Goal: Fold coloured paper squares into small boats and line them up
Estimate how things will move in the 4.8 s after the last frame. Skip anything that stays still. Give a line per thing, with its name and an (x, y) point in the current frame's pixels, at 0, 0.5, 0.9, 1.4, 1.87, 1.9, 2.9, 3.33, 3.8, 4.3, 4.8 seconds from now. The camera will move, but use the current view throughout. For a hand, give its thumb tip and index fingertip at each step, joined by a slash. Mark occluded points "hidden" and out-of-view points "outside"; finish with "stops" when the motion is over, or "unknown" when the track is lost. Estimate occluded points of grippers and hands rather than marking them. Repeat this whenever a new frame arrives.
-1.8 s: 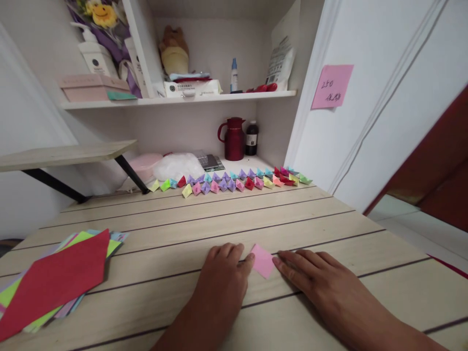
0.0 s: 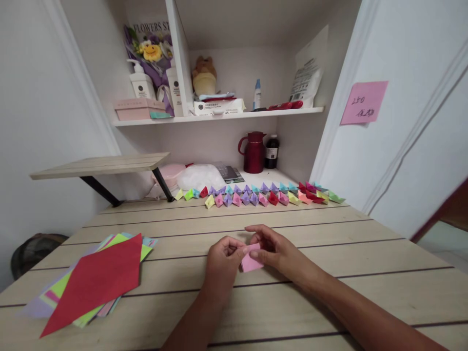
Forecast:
folded pink paper: (252, 258) (252, 246) (251, 238) (251, 245) (247, 253) (247, 253) (250, 266) stops
left hand: (249, 248)/(246, 250) (245, 241)/(240, 243) (250, 245)/(241, 248) (252, 248)/(248, 248) (244, 253)/(244, 257) (243, 253)/(244, 256) (247, 274)/(249, 274) (244, 264)/(238, 276) (245, 272)/(238, 278) (238, 263)/(241, 265) (248, 276)/(244, 269)
right hand: (253, 254)/(246, 232) (247, 257)/(252, 253) (256, 248)/(255, 247) (257, 254)/(270, 259) (258, 249)/(256, 255) (256, 249)/(255, 256) (256, 275)/(258, 273) (255, 262)/(261, 272) (254, 259)/(255, 262) (253, 261)/(261, 268) (254, 262)/(259, 266)

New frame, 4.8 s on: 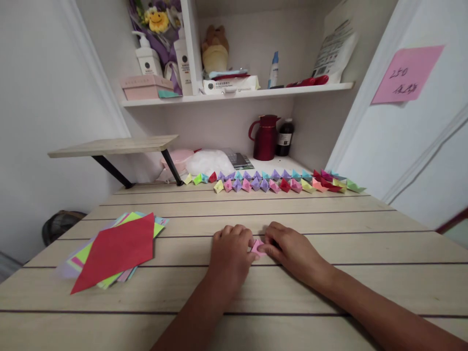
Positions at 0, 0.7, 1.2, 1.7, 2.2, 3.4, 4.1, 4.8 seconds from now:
folded pink paper: (257, 248) (257, 251) (260, 252) (262, 247) (263, 247) (253, 255) (244, 242) (243, 229)
left hand: (256, 256)/(253, 250) (260, 272)/(264, 244) (262, 282)/(264, 252) (262, 283)/(267, 254) (263, 282)/(267, 254) (252, 296)/(254, 263) (245, 285)/(248, 256) (241, 243)/(241, 227)
right hand: (263, 244)/(268, 248) (259, 243)/(269, 239) (261, 243)/(265, 237) (265, 243)/(265, 235) (264, 235)/(267, 231) (262, 263)/(253, 252) (251, 258)/(244, 240) (254, 232)/(245, 229)

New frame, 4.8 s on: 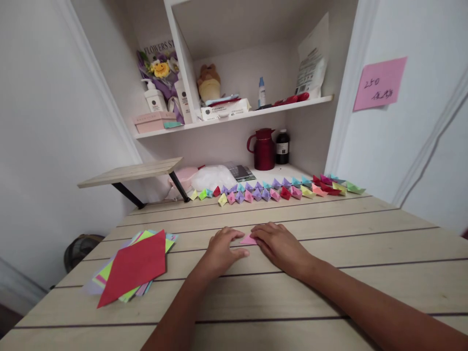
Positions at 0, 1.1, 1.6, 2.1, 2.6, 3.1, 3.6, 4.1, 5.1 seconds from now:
folded pink paper: (248, 240) (249, 231) (253, 234) (255, 233) (255, 230) (254, 230) (255, 232) (254, 233) (257, 235)
left hand: (247, 253)/(246, 238) (247, 236)/(247, 227) (250, 234)/(255, 234) (250, 225)/(253, 223) (252, 227)/(253, 232) (251, 227)/(253, 232) (253, 229)/(254, 233) (251, 229)/(253, 233) (250, 230)/(253, 228)
right hand: (259, 242)/(250, 240) (256, 230)/(256, 235) (256, 233)/(253, 235) (258, 235)/(262, 241) (255, 234)/(259, 236) (254, 233)/(258, 236) (255, 236)/(256, 236) (255, 235)/(257, 236) (259, 232)/(258, 234)

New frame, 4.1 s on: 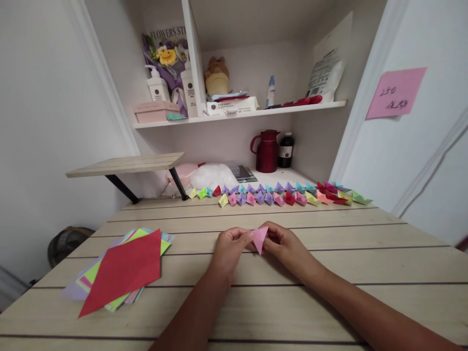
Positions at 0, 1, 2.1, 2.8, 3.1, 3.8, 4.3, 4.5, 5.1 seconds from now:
folded pink paper: (260, 239) (263, 242) (241, 231) (251, 236) (251, 233) (253, 237) stops
left hand: (257, 235)/(257, 238) (254, 235)/(258, 234) (238, 224)/(236, 225) (252, 227)/(252, 234) (240, 221)/(254, 230) (253, 230)/(256, 240) (249, 236)/(253, 245) (248, 234)/(253, 245) (250, 230)/(254, 242)
right hand: (260, 242)/(262, 243) (264, 239)/(265, 241) (260, 227)/(251, 244) (254, 241)/(257, 251) (255, 239)/(257, 249) (253, 241)/(257, 254) (252, 248)/(255, 260) (251, 247)/(255, 259) (250, 246)/(254, 256)

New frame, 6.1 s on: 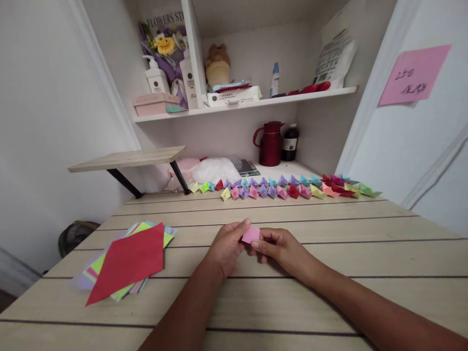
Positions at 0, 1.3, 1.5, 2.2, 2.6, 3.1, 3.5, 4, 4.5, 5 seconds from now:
folded pink paper: (251, 235) (250, 237) (249, 238) (250, 234) (254, 224) (257, 230) stops
left hand: (251, 219)/(255, 237) (251, 219)/(254, 237) (251, 219)/(252, 237) (247, 217)/(250, 234) (253, 223)/(254, 236) (253, 234)/(254, 242) (251, 233)/(258, 234) (256, 231)/(258, 234) stops
right hand: (251, 243)/(254, 253) (250, 249)/(253, 257) (251, 250)/(253, 257) (250, 242)/(253, 252) (254, 231)/(259, 242) (266, 229)/(262, 223) (264, 229)/(265, 233) (261, 231)/(261, 236) stops

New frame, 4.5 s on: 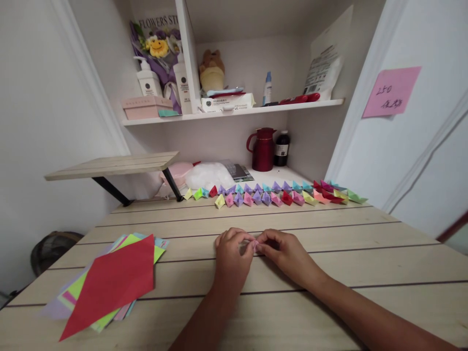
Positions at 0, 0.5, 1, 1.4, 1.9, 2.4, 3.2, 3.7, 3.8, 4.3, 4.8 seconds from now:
folded pink paper: (254, 246) (256, 244) (259, 246) (258, 245) (254, 243) (258, 243) (264, 251) (264, 258) (260, 255) (261, 252) (263, 252)
left hand: (251, 244)/(255, 244) (251, 243)/(255, 246) (252, 247)/(257, 250) (252, 245)/(256, 249) (246, 239)/(249, 243) (253, 245)/(257, 250) (255, 249)/(258, 252) (251, 253)/(255, 255) (247, 251)/(251, 252) (249, 252)/(253, 252) (252, 255)/(258, 251)
right hand: (258, 246)/(256, 250) (260, 243)/(257, 247) (262, 246)/(261, 249) (260, 245)/(260, 249) (273, 235)/(266, 229) (264, 243)/(259, 244) (267, 243)/(264, 247) (270, 247)/(265, 252) (269, 250)/(264, 254) (268, 251)/(262, 247) (268, 254)/(262, 250)

